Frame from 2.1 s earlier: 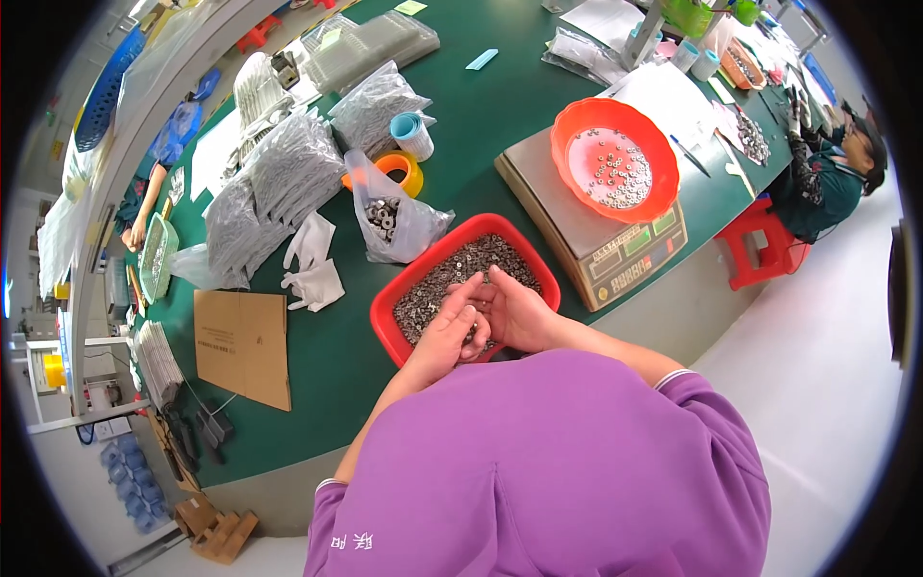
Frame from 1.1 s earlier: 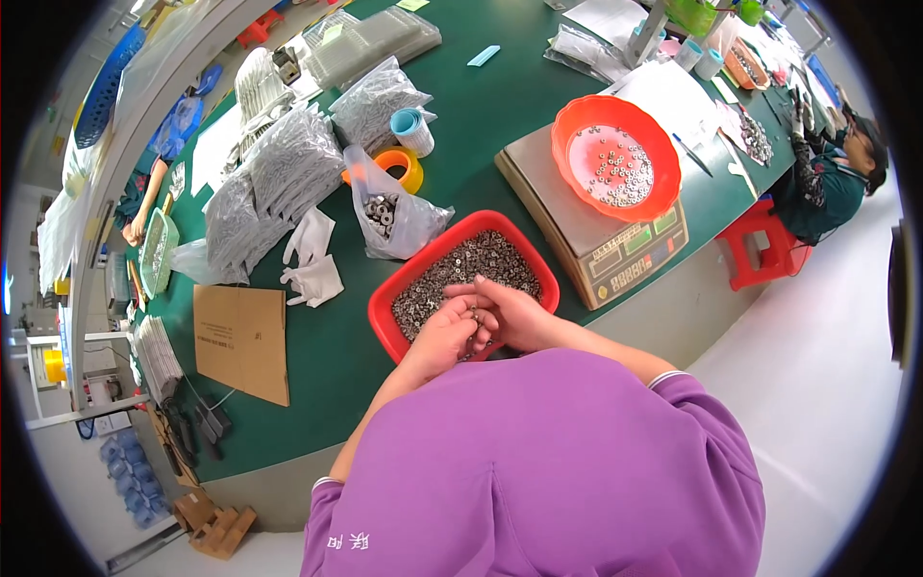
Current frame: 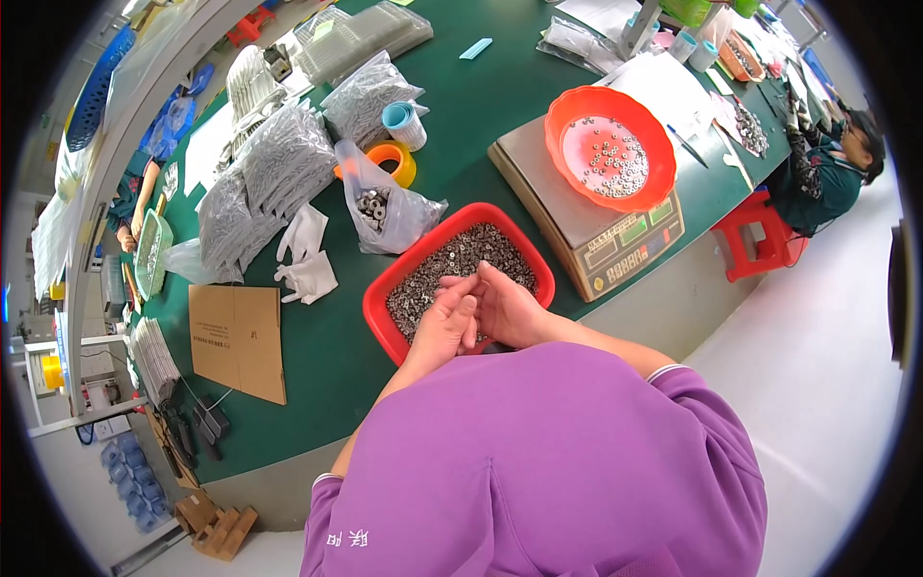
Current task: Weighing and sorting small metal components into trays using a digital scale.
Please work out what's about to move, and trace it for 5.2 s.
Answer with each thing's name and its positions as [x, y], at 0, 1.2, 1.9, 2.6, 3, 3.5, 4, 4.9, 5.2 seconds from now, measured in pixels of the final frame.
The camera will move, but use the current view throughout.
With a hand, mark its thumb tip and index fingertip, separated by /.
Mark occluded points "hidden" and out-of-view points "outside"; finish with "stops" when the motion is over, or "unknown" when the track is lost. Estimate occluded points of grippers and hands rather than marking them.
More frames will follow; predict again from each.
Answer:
handful of small metal nuts: [470, 326] [458, 323] [452, 310] [465, 321] [451, 308] [462, 323] [453, 310] [457, 308] [448, 319]
left hand: [471, 295]/[482, 282] [458, 294]/[478, 289] [444, 288]/[462, 288] [467, 300]/[480, 281] [448, 304]/[458, 285] [465, 302]/[477, 293] [452, 303]/[462, 284] [458, 310]/[465, 278] [448, 319]/[452, 300]
right hand: [484, 265]/[445, 285] [479, 269]/[442, 288] [571, 177]/[563, 157] [483, 265]/[443, 284] [583, 176]/[571, 161] [480, 269]/[449, 282] [537, 222]/[523, 207] [484, 279]/[466, 277] [569, 207]/[555, 191]

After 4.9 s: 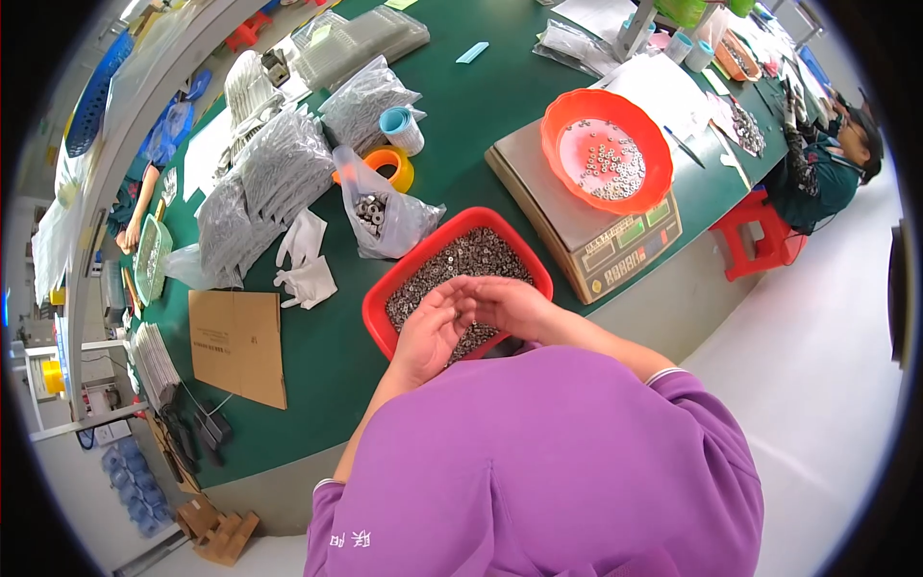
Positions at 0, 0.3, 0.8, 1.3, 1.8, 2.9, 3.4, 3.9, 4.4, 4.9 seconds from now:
left hand: [457, 314]/[463, 281] [447, 323]/[450, 304] [462, 308]/[474, 301] [456, 318]/[453, 291] [457, 326]/[458, 310] [449, 301]/[461, 293] [457, 305]/[470, 296] [464, 308]/[477, 293] [464, 311]/[478, 298] [452, 311]/[463, 300]
right hand: [483, 282]/[464, 281] [565, 209]/[552, 194] [504, 248]/[469, 260] [516, 264]/[499, 249] [598, 152]/[584, 136] [483, 281]/[464, 272] [556, 188]/[547, 173] [485, 272]/[452, 293] [482, 275]/[453, 292] [588, 176]/[576, 161]

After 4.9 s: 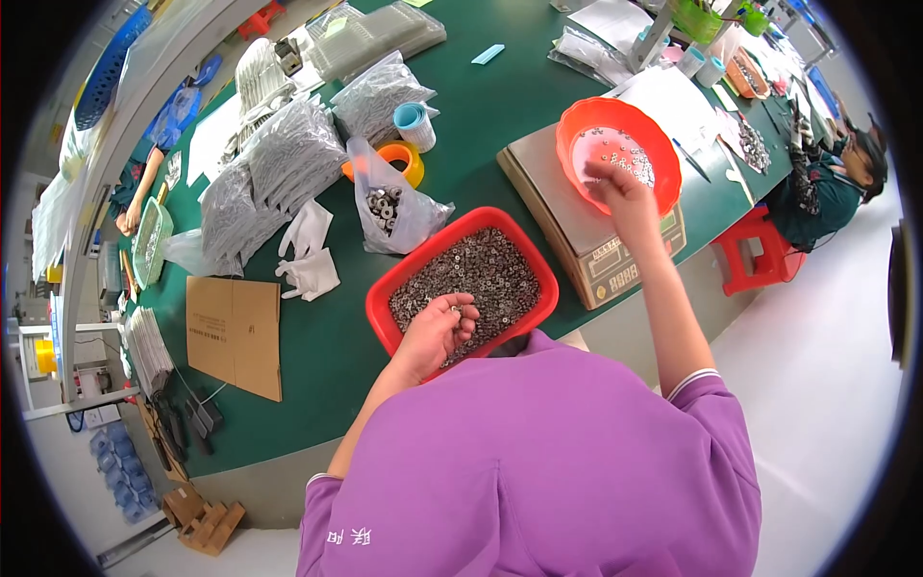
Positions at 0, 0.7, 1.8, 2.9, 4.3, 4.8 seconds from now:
handful of small metal nuts: [456, 320] [473, 328] [459, 323] [470, 318] hidden hidden
left hand: [457, 310]/[469, 299] [473, 308]/[488, 297] [465, 311]/[472, 297] [470, 294]/[488, 290] [443, 316]/[445, 308] [458, 321]/[450, 317]
right hand: [600, 183]/[589, 168] [493, 274]/[461, 286] [487, 301]/[470, 300] [489, 272]/[453, 288] [554, 229]/[538, 230] [523, 257]/[512, 247]

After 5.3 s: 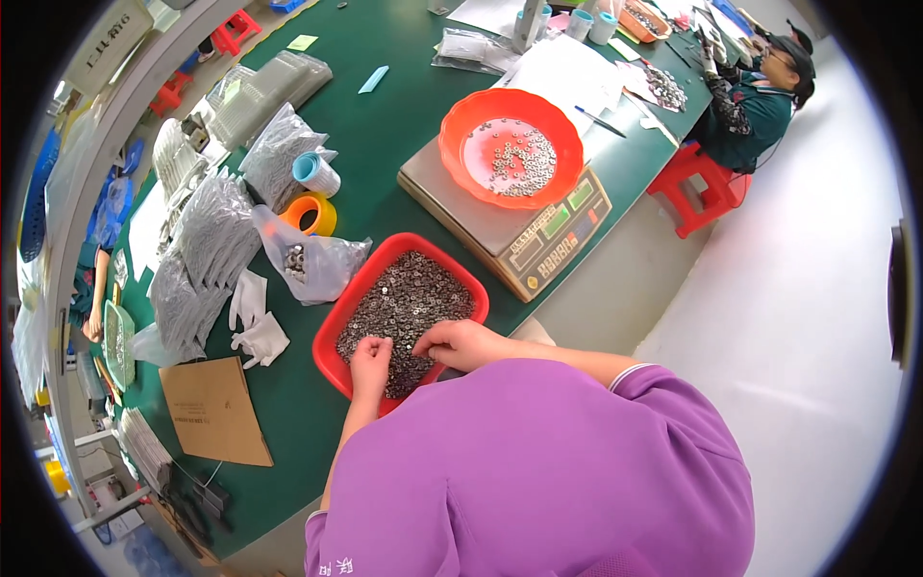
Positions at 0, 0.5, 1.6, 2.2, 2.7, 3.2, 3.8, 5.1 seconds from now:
left hand: [388, 338]/[386, 344] [365, 337]/[368, 338] [377, 345]/[367, 349] [412, 248]/[405, 239] [631, 116]/[626, 105] [893, 332]/[889, 323] [741, 216]/[741, 206] [446, 354]/[454, 381]
right hand: [435, 355]/[420, 352] [456, 352]/[439, 348] [598, 293]/[585, 290] unknown

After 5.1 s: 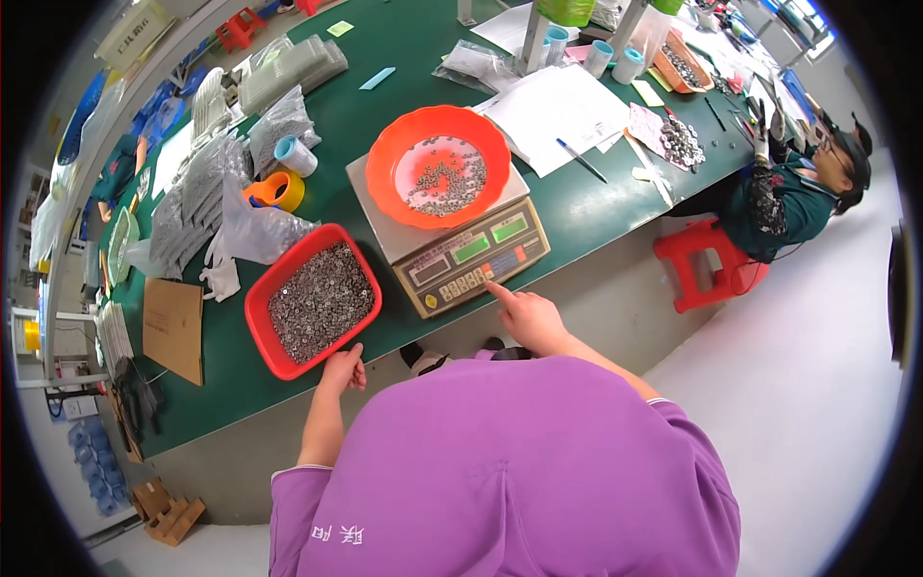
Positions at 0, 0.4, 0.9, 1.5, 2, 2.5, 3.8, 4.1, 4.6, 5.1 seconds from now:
left hand: [360, 343]/[360, 369] [358, 343]/[360, 369] [358, 344]/[358, 368] [358, 343]/[359, 367] [358, 343]/[358, 367] [357, 343]/[357, 368] [354, 328]/[352, 346] [353, 323]/[351, 342] [358, 323]/[356, 343] [362, 317]/[359, 337]
right hand: [508, 311]/[494, 283] [508, 310]/[491, 282] [506, 309]/[489, 280] [516, 308]/[508, 278] [512, 308]/[503, 273] [526, 324]/[523, 313] [555, 369]/[553, 364] [547, 363]/[546, 359] stops

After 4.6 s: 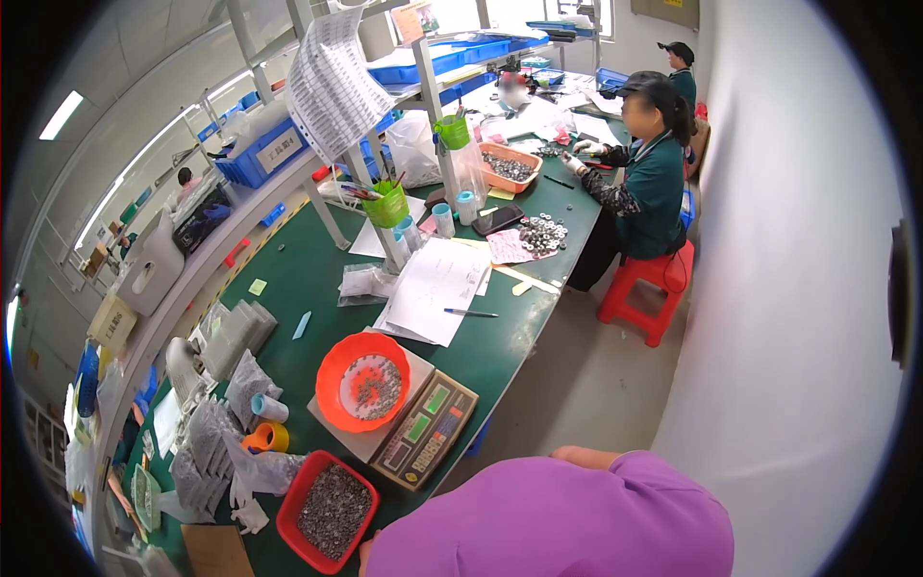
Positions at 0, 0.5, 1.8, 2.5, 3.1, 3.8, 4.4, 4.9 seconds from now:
left hand: [379, 519]/[385, 535] [379, 514]/[385, 530] [378, 515]/[387, 532] [380, 527]/[391, 545] [385, 530]/[397, 546] [389, 529]/[405, 545] [316, 554]/[299, 551] [343, 542]/[329, 530]
right hand: [551, 471]/[550, 469] [552, 469]/[552, 467] [547, 462]/[548, 459] [600, 506]/[600, 504] [577, 483]/[577, 482] [486, 483]/[485, 479] [352, 492]/[331, 483] [354, 497]/[347, 494]

